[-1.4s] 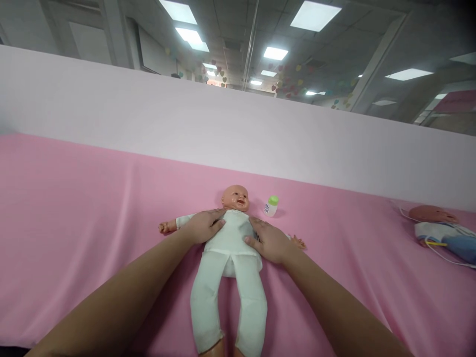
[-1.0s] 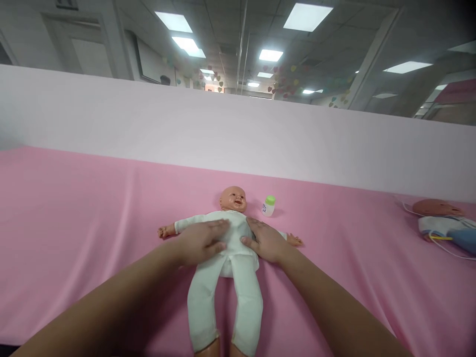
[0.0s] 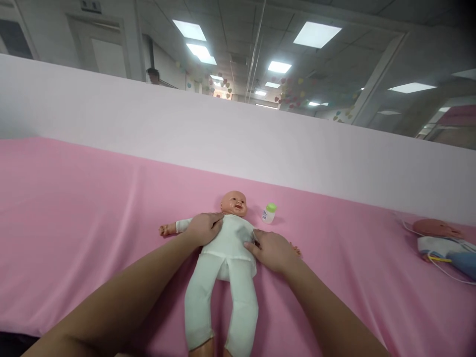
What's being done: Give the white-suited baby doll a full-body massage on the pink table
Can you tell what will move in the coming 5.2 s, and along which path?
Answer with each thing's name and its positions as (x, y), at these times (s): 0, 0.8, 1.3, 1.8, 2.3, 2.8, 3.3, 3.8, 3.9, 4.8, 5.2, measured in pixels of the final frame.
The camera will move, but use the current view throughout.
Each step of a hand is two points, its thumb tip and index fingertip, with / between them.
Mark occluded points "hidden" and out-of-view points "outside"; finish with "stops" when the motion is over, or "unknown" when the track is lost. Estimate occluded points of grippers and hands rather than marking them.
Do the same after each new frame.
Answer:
left hand: (222, 221)/(225, 216) (222, 224)/(226, 218) (221, 285)/(243, 266) (236, 237)/(239, 225) (223, 226)/(222, 215) (221, 226)/(221, 215) (186, 230)/(185, 223) (179, 217)/(174, 208) (180, 211)/(176, 207) (180, 211)/(177, 211) (180, 210)/(175, 212)
right hand: (245, 243)/(251, 243) (236, 238)/(237, 220) (242, 237)/(242, 228) (243, 239)/(243, 226) (238, 255)/(239, 230) (234, 255)/(233, 230) (269, 250)/(269, 246) (280, 243)/(289, 243) (281, 240)/(290, 241) (282, 229)/(286, 237) (282, 230)/(278, 236)

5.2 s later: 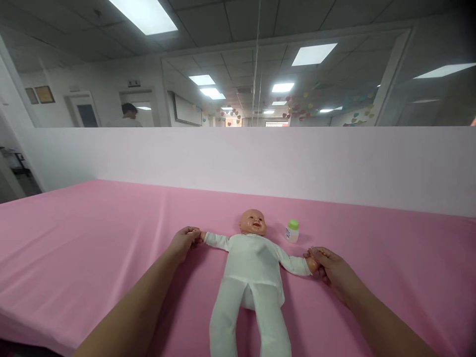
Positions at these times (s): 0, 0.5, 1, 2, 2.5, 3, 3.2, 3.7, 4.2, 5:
right hand: (310, 248)/(307, 256) (314, 257)/(308, 255) (311, 250)/(310, 262) (312, 252)/(312, 262) (314, 259)/(310, 252) (318, 245)/(319, 254) (321, 246)/(322, 251) (316, 253)/(319, 254) (319, 256)/(317, 253) (316, 251)/(316, 254)

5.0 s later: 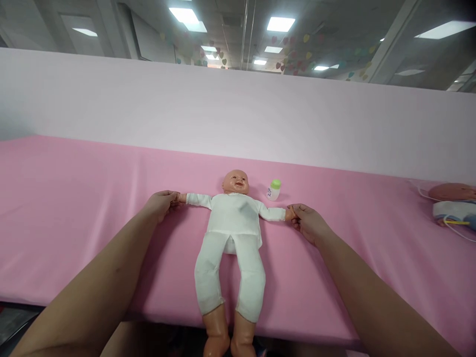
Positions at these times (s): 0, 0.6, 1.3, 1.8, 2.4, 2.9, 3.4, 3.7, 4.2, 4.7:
left hand: (180, 195)/(179, 196) (186, 196)/(179, 197) (184, 194)/(182, 193) (186, 189)/(185, 192) (205, 189)/(201, 191) (223, 219)/(236, 209) (211, 190)/(213, 191) (197, 190)/(202, 193) (225, 210)/(227, 198) (220, 210)/(226, 200)
right hand: (290, 207)/(289, 209) (288, 212)/(289, 211) (292, 204)/(295, 204) (282, 210)/(285, 208) (277, 204)/(283, 193) (249, 228)/(235, 223) (272, 202)/(277, 190) (282, 199)/(284, 195) (261, 220)/(254, 207) (261, 222)/(253, 210)

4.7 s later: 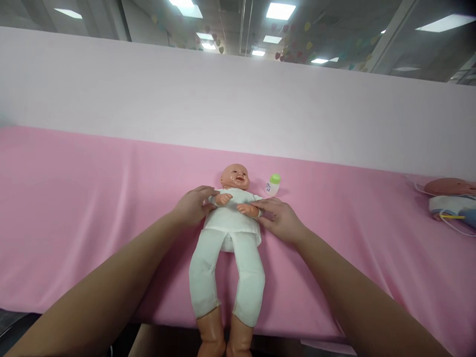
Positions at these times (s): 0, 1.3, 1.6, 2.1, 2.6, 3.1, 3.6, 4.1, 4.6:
left hand: (214, 205)/(221, 194) (216, 198)/(217, 188) (216, 202)/(221, 190) (212, 190)/(212, 189) (194, 182)/(201, 185) (216, 195)/(216, 191) (220, 206)/(227, 193) (204, 186)/(202, 186) (203, 185)/(200, 184)
right hand: (256, 217)/(248, 204) (261, 208)/(262, 197) (256, 217)/(247, 205) (262, 206)/(263, 197) (277, 195)/(278, 198) (259, 209)/(257, 197) (256, 222)/(243, 210) (271, 197)/(271, 191) (276, 195)/(278, 188)

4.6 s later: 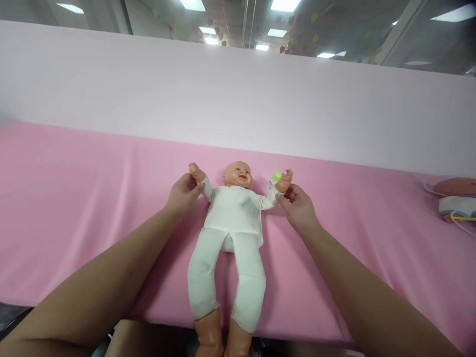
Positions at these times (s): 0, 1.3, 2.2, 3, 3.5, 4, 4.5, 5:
left hand: (204, 182)/(201, 182) (196, 181)/(195, 181) (216, 205)/(229, 197) (186, 183)/(181, 178) (177, 184)/(178, 178) (192, 329)/(200, 295) (199, 351)/(189, 288) (135, 320)/(148, 280)
right hand: (279, 193)/(281, 186) (284, 194)/(283, 188) (257, 219)/(240, 211) (283, 200)/(283, 190) (287, 199)/(293, 193) (282, 205)/(287, 197) (286, 204)/(288, 192) (279, 191)/(278, 190)

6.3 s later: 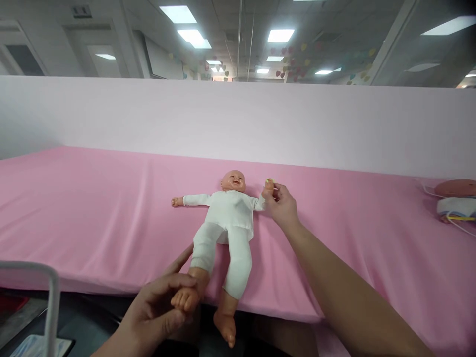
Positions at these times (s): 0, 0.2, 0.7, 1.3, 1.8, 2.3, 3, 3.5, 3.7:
left hand: (185, 310)/(193, 282) outside/(190, 317) (197, 279)/(197, 253) (213, 228)/(213, 215) (178, 321)/(181, 292) (192, 303)/(195, 279) (222, 231)/(221, 219) (189, 301)/(191, 278) (186, 315)/(189, 296)
right hand: (265, 193)/(269, 186) (281, 189)/(284, 188) (254, 199)/(256, 186) (242, 215)/(233, 208) (281, 200)/(290, 195) unknown

